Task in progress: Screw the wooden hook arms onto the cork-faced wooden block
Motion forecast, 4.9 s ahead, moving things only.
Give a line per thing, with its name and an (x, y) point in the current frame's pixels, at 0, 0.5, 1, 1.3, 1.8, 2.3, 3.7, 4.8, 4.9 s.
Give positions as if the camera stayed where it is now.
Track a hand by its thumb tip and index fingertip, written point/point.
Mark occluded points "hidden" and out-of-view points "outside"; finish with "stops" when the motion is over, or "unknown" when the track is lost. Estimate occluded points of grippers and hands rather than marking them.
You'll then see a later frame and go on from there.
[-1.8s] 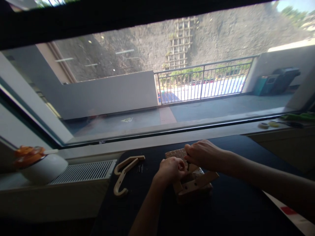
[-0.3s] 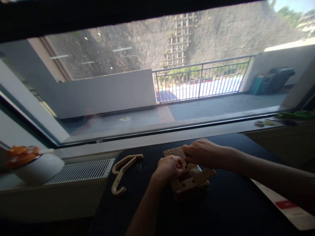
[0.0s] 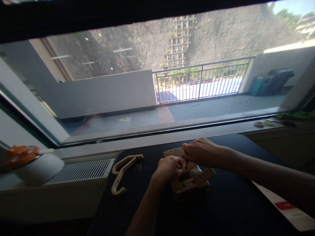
right hand: (185, 154)/(189, 154) (187, 159)/(188, 158) (187, 160)/(188, 155) (190, 158)/(191, 161) (186, 156)/(190, 155) (191, 158)/(193, 161) (185, 155)/(190, 155) (195, 161)/(190, 159) (194, 159)/(191, 161)

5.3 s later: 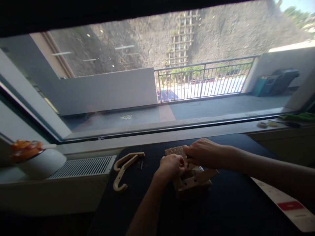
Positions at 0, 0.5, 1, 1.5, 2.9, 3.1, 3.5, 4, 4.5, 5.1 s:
small black screwdriver: (188, 163) (189, 160) (188, 163) (190, 160) (188, 163) (188, 163) (189, 161) (188, 163) (189, 155) (191, 156)
left hand: (186, 169)/(184, 167) (186, 169)/(185, 167) (186, 169)/(184, 167) (186, 169)/(185, 167) (186, 169)/(184, 167) (186, 168)/(184, 167) (186, 169)/(184, 167) (186, 169)/(185, 167) (175, 161)/(175, 158) (179, 165)/(178, 161)
right hand: (189, 158)/(189, 156) (189, 158)/(190, 158) (191, 160)/(192, 159) (194, 158)/(191, 159) (193, 158)/(191, 158) (187, 156)/(190, 154) (194, 161)/(191, 160) (187, 153)/(190, 155) (187, 151)/(186, 152) (190, 152)/(184, 150)

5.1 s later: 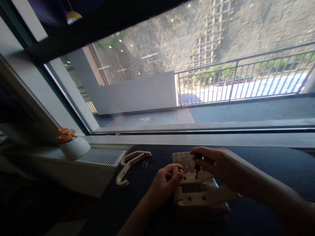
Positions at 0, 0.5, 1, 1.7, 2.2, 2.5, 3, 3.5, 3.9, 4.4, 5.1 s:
right hand: (196, 159)/(190, 156) (194, 154)/(187, 147) (196, 155)/(188, 149) (197, 157)/(184, 154) (194, 154)/(190, 151) (198, 154)/(186, 154) (195, 156)/(190, 154) (198, 156)/(189, 152) (195, 155)/(193, 154) stops

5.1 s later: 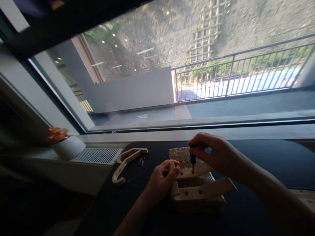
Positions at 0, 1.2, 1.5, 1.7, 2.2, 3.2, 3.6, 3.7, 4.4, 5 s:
right hand: (190, 150)/(190, 149) (197, 151)/(189, 149) (194, 149)/(188, 148) (191, 147)/(191, 147) (195, 150)/(187, 146) (193, 150)/(189, 149) (191, 150)/(186, 149) (191, 150)/(189, 148) (196, 152)/(187, 151) (193, 148)/(190, 146)

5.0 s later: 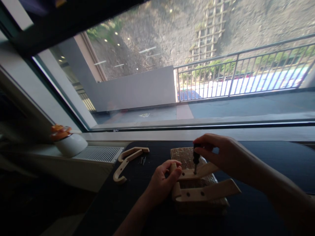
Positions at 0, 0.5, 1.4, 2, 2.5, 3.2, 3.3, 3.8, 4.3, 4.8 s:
right hand: (196, 149)/(193, 147) (200, 148)/(192, 145) (196, 150)/(195, 150) (195, 153)/(185, 146) (193, 149)/(190, 145) (189, 157)/(179, 153) (189, 153)/(183, 149) (190, 153)/(180, 146) (192, 151)/(185, 145) (192, 151)/(186, 148)

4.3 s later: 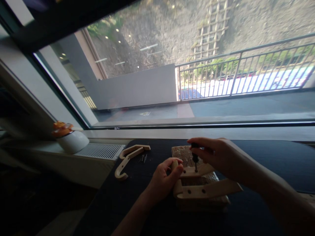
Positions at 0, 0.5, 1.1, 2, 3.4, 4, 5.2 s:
right hand: (193, 149)/(187, 143) (194, 149)/(188, 146) (195, 149)/(189, 145) (195, 149)/(188, 143) (198, 150)/(186, 143) (196, 148)/(194, 145) (199, 149)/(190, 145)

